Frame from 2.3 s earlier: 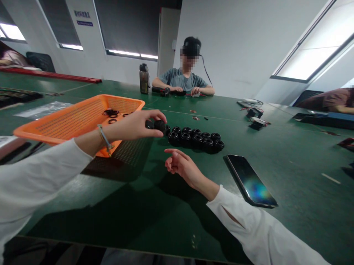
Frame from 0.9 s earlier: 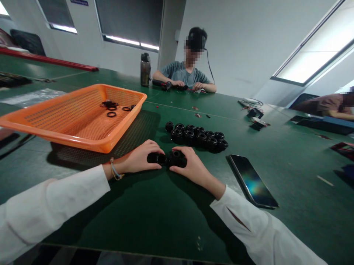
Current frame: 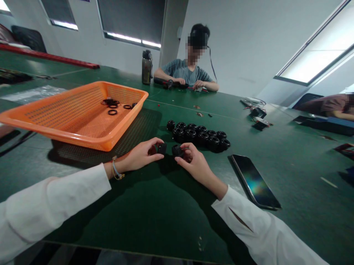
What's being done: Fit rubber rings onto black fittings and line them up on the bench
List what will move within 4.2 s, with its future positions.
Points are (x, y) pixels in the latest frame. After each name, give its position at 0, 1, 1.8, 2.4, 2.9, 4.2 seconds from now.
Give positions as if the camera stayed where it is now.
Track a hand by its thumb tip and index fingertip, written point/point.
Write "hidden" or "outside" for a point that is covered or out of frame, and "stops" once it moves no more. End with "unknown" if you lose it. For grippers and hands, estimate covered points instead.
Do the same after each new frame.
black cylindrical fitting: (160, 149) (166, 157) stops
black ring: (177, 151) (173, 157) stops
left hand: (163, 157)/(164, 148) (167, 165)/(166, 156) (165, 163)/(166, 152) (166, 163)/(166, 152) stops
right hand: (175, 159)/(177, 149) (171, 165)/(172, 155) (173, 163)/(171, 152) stops

